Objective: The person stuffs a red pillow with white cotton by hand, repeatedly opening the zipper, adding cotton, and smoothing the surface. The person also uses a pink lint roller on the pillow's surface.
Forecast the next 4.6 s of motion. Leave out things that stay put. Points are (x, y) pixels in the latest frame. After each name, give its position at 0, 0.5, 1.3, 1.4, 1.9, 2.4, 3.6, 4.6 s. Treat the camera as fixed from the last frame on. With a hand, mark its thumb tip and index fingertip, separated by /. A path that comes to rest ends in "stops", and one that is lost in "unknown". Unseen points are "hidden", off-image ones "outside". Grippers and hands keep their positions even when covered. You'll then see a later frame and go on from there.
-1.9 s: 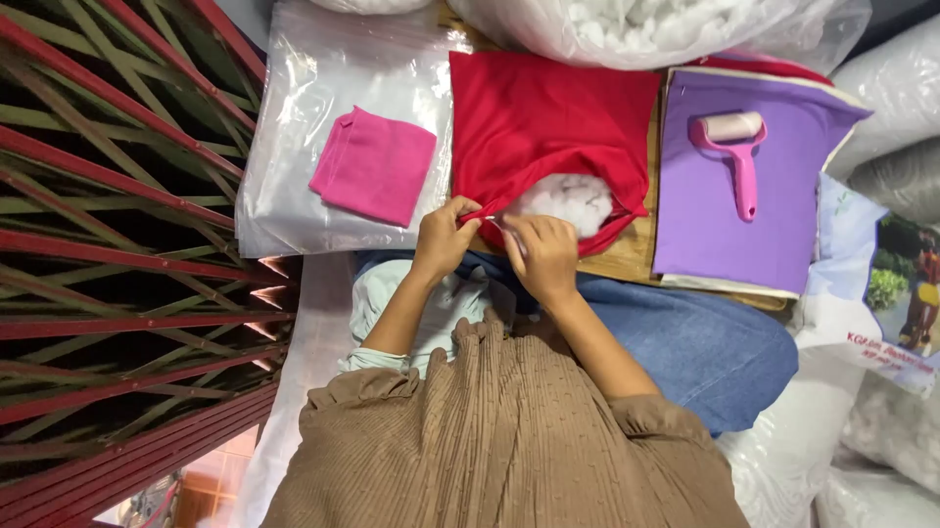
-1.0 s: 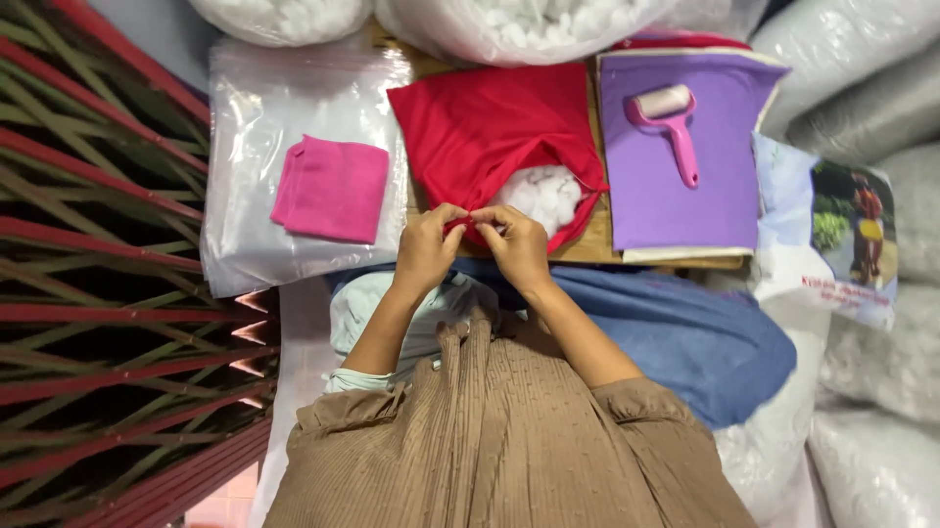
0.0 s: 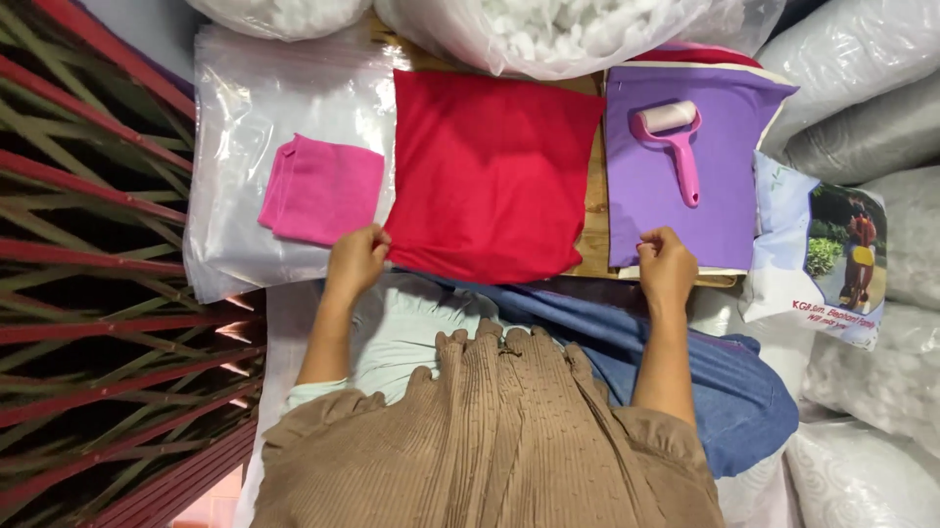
left hand: (385, 248)/(387, 243) (504, 227)/(501, 196) (484, 169)/(467, 138) (484, 170)/(466, 141) (478, 129)/(463, 97) (491, 190)/(474, 158) (506, 236)/(492, 225) (491, 156)/(472, 131)
right hand: (644, 246)/(645, 238) (538, 245)/(533, 220) (503, 167)/(516, 136) (503, 167)/(516, 139) (508, 129)/(527, 107) (537, 178)/(556, 150) (542, 229)/(547, 219) (540, 160)/(549, 136)

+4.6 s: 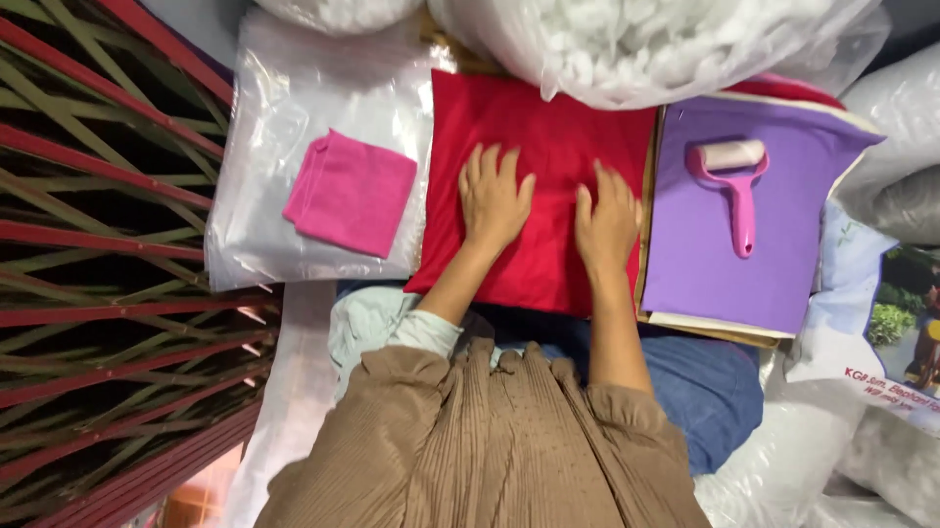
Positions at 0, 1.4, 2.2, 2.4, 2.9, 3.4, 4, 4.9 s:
left hand: (531, 179)/(515, 150) (535, 179)/(522, 140) (534, 260)/(531, 219) (510, 273)/(504, 235) (513, 248)/(508, 211) (518, 209)/(510, 172) (520, 153)/(501, 115) (502, 212)/(490, 176)
right hand: (582, 190)/(595, 165) (560, 174)/(582, 139) (554, 252)/(576, 218) (532, 279)/(542, 245) (542, 255)/(556, 220) (561, 220)/(589, 189) (593, 158)/(612, 140) (603, 225)/(626, 203)

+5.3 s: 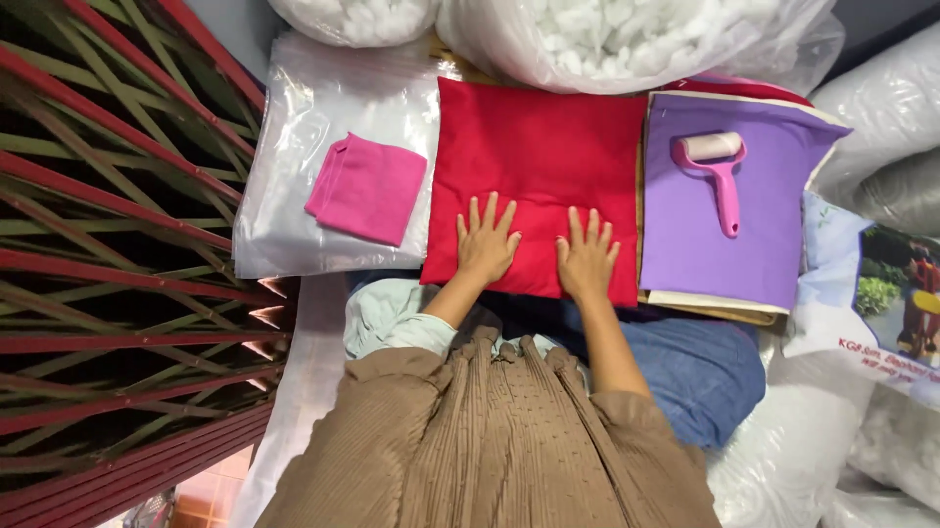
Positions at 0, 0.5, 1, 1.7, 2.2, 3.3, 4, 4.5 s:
red zippered pillow: (536, 192) (534, 193) (535, 189) (537, 187) (535, 193) (667, 145) (534, 205) (537, 207)
left hand: (519, 236)/(514, 204) (505, 230)/(489, 201) (523, 199)/(509, 159) (516, 146)/(503, 113) (520, 133)/(504, 105) (522, 106)/(474, 59) (519, 192)/(501, 152) (524, 220)/(513, 188)
right hand: (559, 240)/(572, 207) (574, 242)/(593, 216) (569, 212)/(589, 180) (559, 159)/(578, 130) (571, 141)/(592, 132) (712, 182)/(736, 235) (558, 210)/(575, 180) (550, 196)/(583, 149)

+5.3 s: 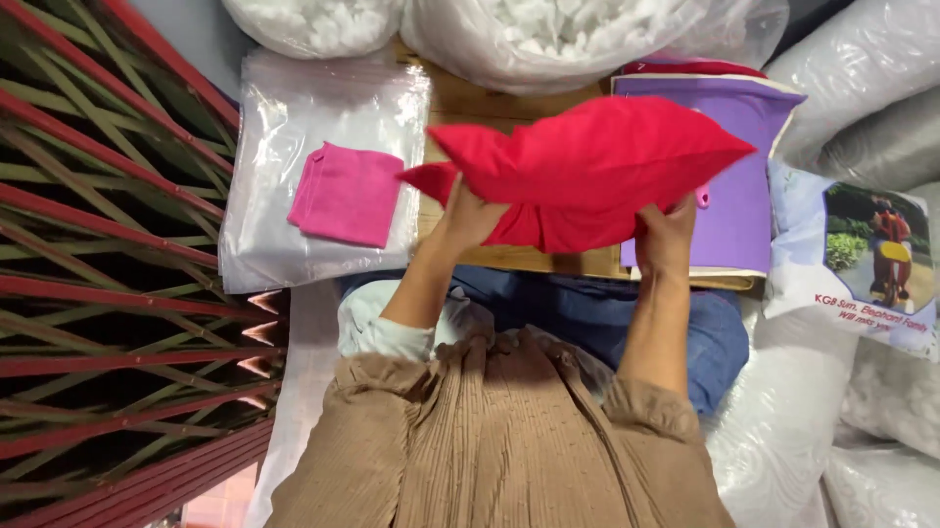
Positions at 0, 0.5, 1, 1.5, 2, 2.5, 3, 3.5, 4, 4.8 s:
red zippered pillow: (580, 169) (520, 173) (506, 174) (505, 175) (505, 169) (506, 179) (494, 184) (520, 149) (529, 177) (545, 173)
left hand: (513, 188)/(498, 150) (456, 148)/(416, 123) (493, 197)/(472, 167) (507, 143)/(491, 109) (504, 183)/(498, 150) (499, 231)/(499, 201) (499, 300)/(505, 252) (441, 190)/(451, 178) (482, 228)/(490, 214) (508, 224)/(506, 225)
right hand: (626, 193)/(658, 158) (609, 151)/(634, 142) (548, 187)/(565, 164) (539, 142)/(555, 116) (516, 183)/(525, 151) (545, 228)/(555, 199) (525, 277)/(509, 247) (620, 174)/(604, 148) (568, 199)/(566, 177) (520, 242)/(525, 237)

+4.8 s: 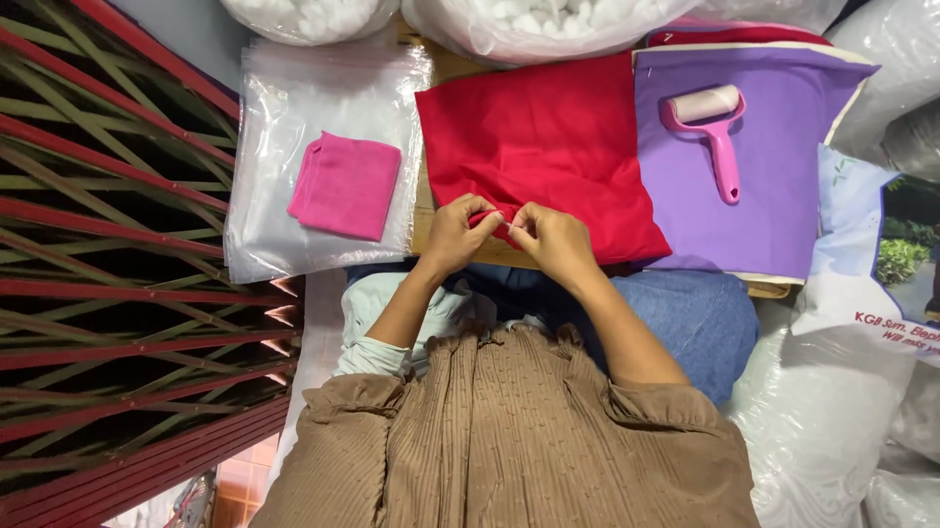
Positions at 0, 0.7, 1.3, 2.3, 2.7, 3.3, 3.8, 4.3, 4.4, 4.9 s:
red zippered pillow: (540, 158) (524, 143) (514, 174) (518, 147) (534, 147) (529, 153) stops
left hand: (499, 216)/(497, 216) (426, 179)/(425, 181) (531, 270)/(531, 230) (554, 243)/(551, 200) (465, 231)/(484, 199) (443, 178)/(461, 158) (477, 179)/(478, 162) (498, 178)/(486, 145) (493, 181)/(484, 148) (542, 221)/(547, 202)
right hand: (513, 234)/(519, 229) (634, 204)/(639, 202) (598, 243)/(603, 214) (620, 201)/(614, 192) (663, 170)/(658, 150) (626, 178)/(620, 167) (627, 187)/(626, 173) (617, 175)/(616, 167) (617, 178)/(617, 168) (626, 204)/(627, 178)

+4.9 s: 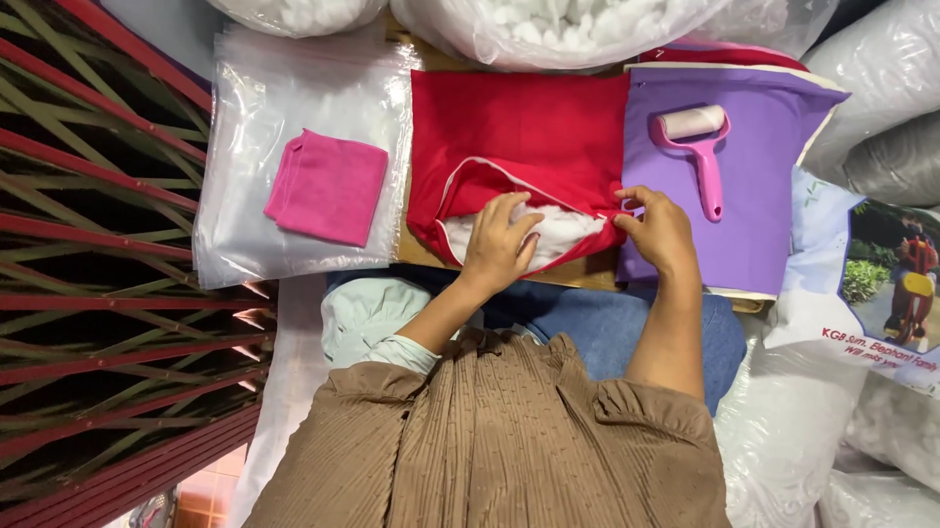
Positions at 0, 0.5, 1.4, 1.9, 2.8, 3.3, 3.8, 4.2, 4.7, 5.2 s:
left hand: (535, 236)/(541, 217) (527, 199)/(530, 176) (573, 191)/(572, 186) (487, 187)/(477, 180) (422, 201)/(432, 170) (455, 195)/(477, 151) (462, 168)/(481, 115) (457, 175)/(476, 144) (503, 240)/(509, 152) (524, 239)/(519, 162)
right hand: (616, 220)/(618, 195) (615, 178)/(612, 167) (583, 193)/(578, 179) (642, 182)/(642, 161) (632, 182)/(619, 177) (611, 199)/(616, 156) (602, 145)/(601, 116) (591, 155)/(578, 134) (509, 189)/(523, 148) (516, 187)/(524, 154)

